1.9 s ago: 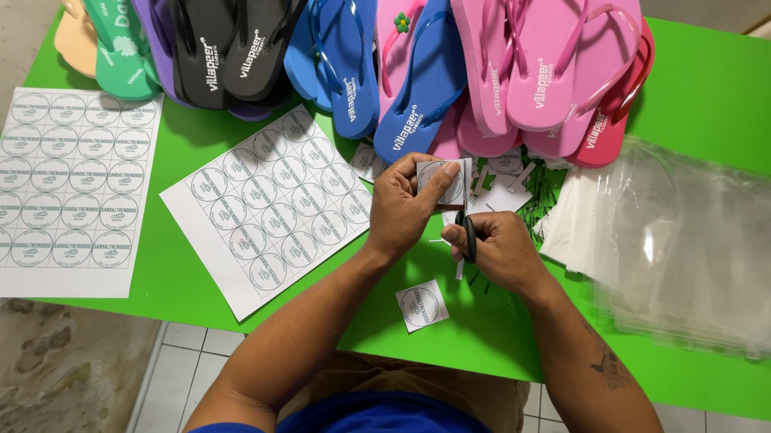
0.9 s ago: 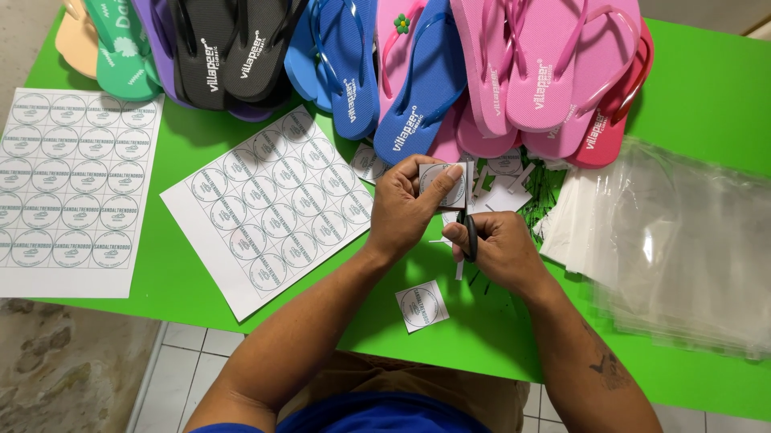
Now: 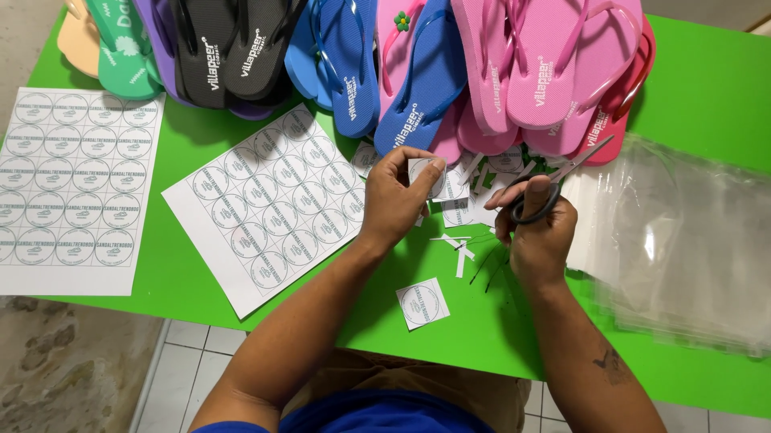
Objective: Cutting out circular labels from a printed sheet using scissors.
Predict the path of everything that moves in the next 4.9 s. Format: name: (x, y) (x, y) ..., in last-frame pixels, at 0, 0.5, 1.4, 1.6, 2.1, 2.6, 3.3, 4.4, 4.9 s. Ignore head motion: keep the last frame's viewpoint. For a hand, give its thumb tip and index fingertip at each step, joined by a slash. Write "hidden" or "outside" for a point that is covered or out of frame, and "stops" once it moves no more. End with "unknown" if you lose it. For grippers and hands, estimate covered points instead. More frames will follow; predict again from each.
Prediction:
black-handled scissors: (551, 182) (547, 181) (539, 184) (491, 203) (428, 300) (488, 209) (534, 189) (474, 210) (466, 223)
square paper label with round logo: (428, 178) (450, 185) (446, 194) (446, 194) (446, 194) hidden hidden hidden hidden
square paper label with round logo: (423, 303) (423, 303) (423, 303) (423, 303) (420, 298) (445, 213) (463, 201) (433, 152) (442, 160)
left hand: (439, 164)/(435, 162) (441, 178)/(437, 163) (459, 231)/(449, 228) (408, 147)/(404, 158) (322, 116)/(324, 128) (445, 151)/(430, 153) (468, 190)/(461, 190) (444, 154)/(431, 166) (456, 161)/(442, 172)
right hand: (547, 174)/(502, 204) (539, 173)/(498, 203) (499, 177)/(490, 197) (452, 216)/(464, 218) (440, 305)/(411, 263) (452, 222)/(478, 196) (483, 189)/(519, 178) (458, 215)/(448, 241) (445, 227)/(444, 261)

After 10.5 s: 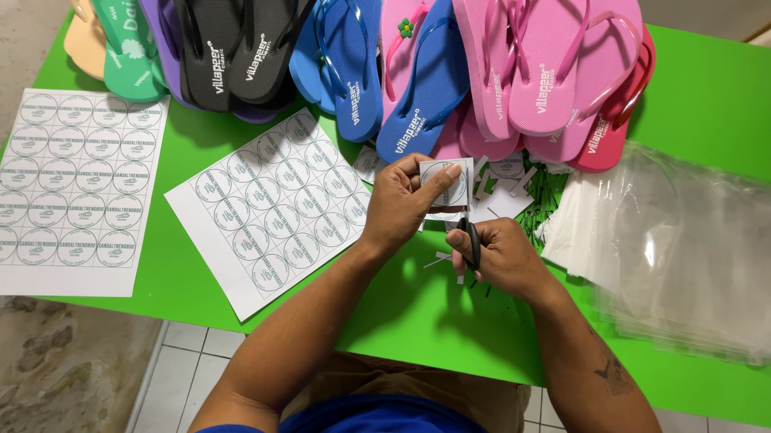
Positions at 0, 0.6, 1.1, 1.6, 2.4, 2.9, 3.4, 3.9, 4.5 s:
black-handled scissors: (469, 221) (469, 221) (469, 221) (470, 221) (471, 220) (491, 205) (531, 191) (540, 187) (469, 225)
square paper label with round logo: (445, 183) (446, 183) (445, 182) (447, 187) (447, 188) (448, 188) (460, 200) (462, 176) (448, 162)
left hand: (456, 170)/(449, 174) (458, 170)/(450, 176) (457, 169)/(449, 173) (459, 174)/(453, 175) (462, 176)/(456, 176) (463, 176)/(458, 176) (479, 215)/(465, 165) (462, 188)/(454, 189) (456, 166)/(444, 173)
right hand: (445, 229)/(455, 267) (446, 227)/(455, 266) (445, 227)/(458, 268) (447, 228)/(456, 267) (449, 226)/(458, 267) (476, 194)/(464, 243) (484, 196)/(520, 185) (496, 185)/(515, 182) (456, 226)/(448, 258)

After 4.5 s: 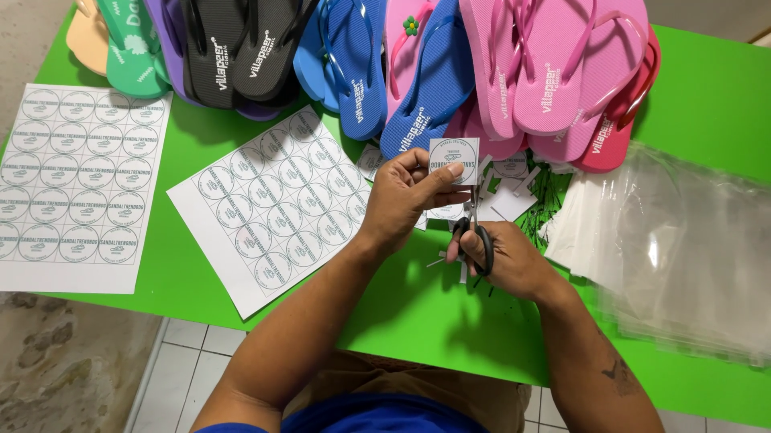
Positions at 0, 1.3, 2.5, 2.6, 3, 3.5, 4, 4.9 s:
square paper label with round logo: (453, 161) (454, 163) (447, 164) (447, 164) (452, 170) (451, 169) (450, 169) (451, 179)

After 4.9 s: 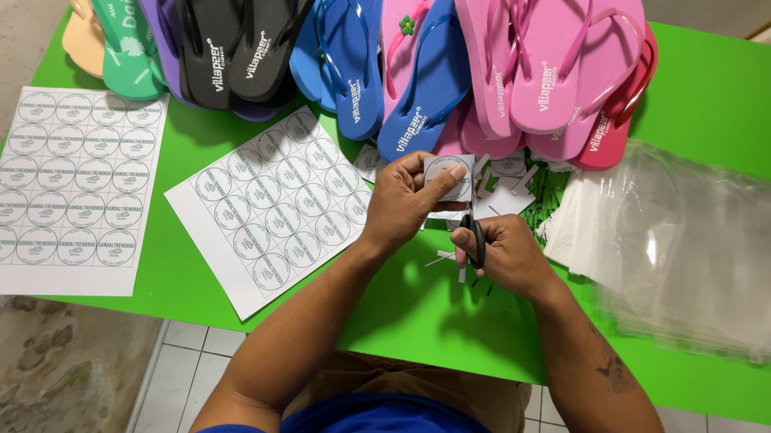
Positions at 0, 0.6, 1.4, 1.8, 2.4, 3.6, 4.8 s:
black-handled scissors: (471, 219) (471, 219) (472, 219) (472, 219) (473, 218) (566, 190) (467, 213)
square paper label with round logo: (448, 178) (448, 178) (449, 185) (448, 185) (448, 185) (447, 181) (442, 192)
left hand: (463, 172)/(457, 172) (463, 171)/(457, 171) (462, 174)/(458, 172) (462, 175)/(457, 173) (461, 175)/(456, 174) (457, 167)/(451, 165) (426, 190)/(418, 196)
right hand: (451, 227)/(458, 262) (451, 228)/(460, 263) (451, 227)/(458, 260) (452, 226)/(459, 261) (452, 227)/(460, 264) (517, 177)/(528, 177) (465, 206)/(462, 263)

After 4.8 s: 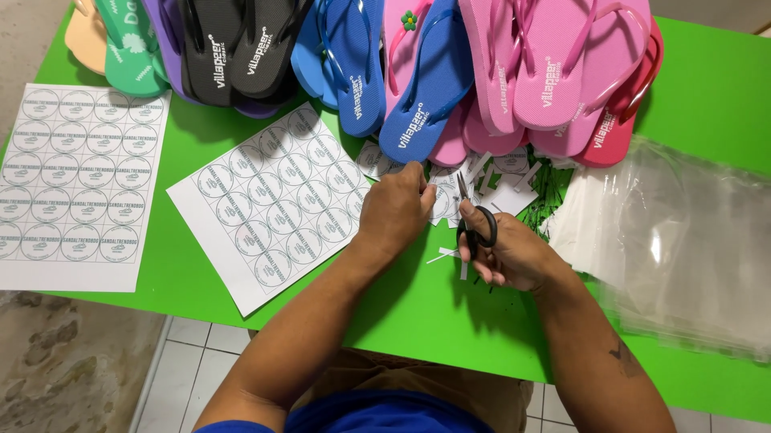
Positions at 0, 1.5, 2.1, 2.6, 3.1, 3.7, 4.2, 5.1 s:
black-handled scissors: (469, 209) (524, 186) (570, 174) (569, 176) (565, 177) (546, 178) (555, 181) (507, 188)
square paper label with round logo: (443, 189) (455, 193) (455, 194) (455, 185) (457, 179) (451, 175) (451, 175) hidden
square paper label with round logo: hidden hidden hidden hidden hidden (416, 205) (419, 214) (459, 201)
left hand: (428, 186)/(420, 192) (447, 176)/(437, 185) (450, 224)/(452, 184) (454, 198)/(450, 174) (460, 191)/(440, 183) (409, 202)/(403, 180) (413, 225)/(410, 195) (460, 190)/(452, 166)
right hand: (466, 202)/(463, 259) (554, 173)/(489, 203) (571, 169)/(509, 189) (568, 171)/(507, 191) (551, 168)/(502, 192) (532, 168)/(497, 185) (542, 171)/(508, 182) (468, 203)/(495, 188)

